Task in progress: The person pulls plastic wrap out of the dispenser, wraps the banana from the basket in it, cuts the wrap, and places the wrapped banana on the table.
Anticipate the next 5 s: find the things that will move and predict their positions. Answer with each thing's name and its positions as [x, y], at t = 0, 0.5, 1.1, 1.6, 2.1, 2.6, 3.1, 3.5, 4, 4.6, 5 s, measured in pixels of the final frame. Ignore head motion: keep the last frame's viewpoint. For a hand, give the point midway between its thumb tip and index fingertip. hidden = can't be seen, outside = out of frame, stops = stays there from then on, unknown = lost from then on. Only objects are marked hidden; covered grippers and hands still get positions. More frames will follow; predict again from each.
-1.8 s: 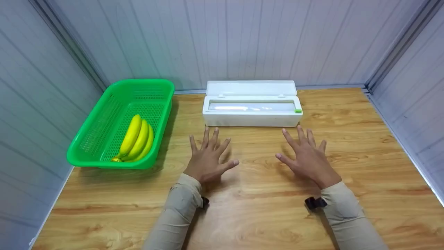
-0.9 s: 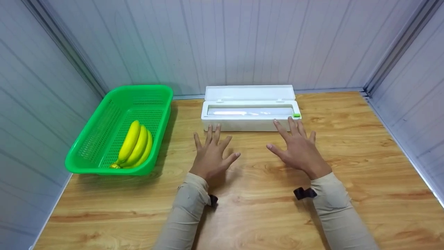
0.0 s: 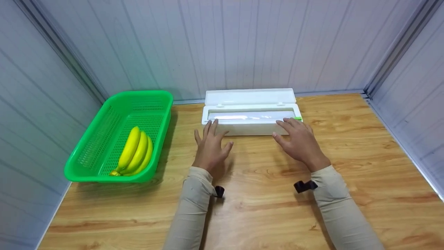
left hand: [228, 136] [228, 127] [228, 126] [224, 126] [222, 124] [224, 125] [226, 126] [225, 126] stops
right hand: [273, 127] [280, 120] [277, 122] [276, 125] [276, 124] [275, 123] [274, 124] [273, 124] [274, 124] [275, 121] [276, 120]

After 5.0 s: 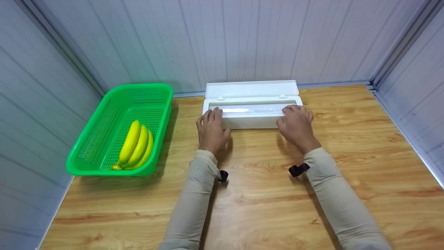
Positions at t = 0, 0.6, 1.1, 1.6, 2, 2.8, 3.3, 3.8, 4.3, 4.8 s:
left hand: [223, 117] [224, 115] [223, 114] [224, 113] [227, 111] [230, 109] [232, 109] stops
right hand: [278, 113] [279, 109] [279, 105] [280, 105] [280, 104] [279, 104] [279, 103] [281, 102] [281, 103] [282, 105]

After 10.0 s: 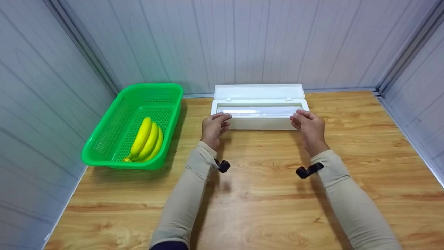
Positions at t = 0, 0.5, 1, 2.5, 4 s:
clear plastic wrap: [260, 112] [261, 114] [261, 113] [259, 109] [261, 100]
left hand: [225, 112] [224, 112] [223, 112] [224, 103] [219, 93]
right hand: [292, 112] [293, 113] [292, 114] [292, 105] [300, 96]

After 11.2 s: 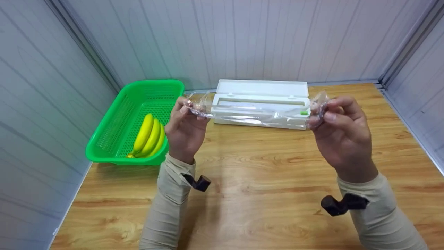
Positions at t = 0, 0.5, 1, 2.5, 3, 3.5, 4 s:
clear plastic wrap: [255, 112] [257, 134] [256, 145] [251, 166] [251, 167] stops
left hand: [185, 105] [187, 128] [189, 155] [194, 196] [194, 193] [209, 164] [216, 138]
right hand: [325, 111] [319, 150] [314, 184] [294, 218] [294, 209] [293, 162] [300, 131]

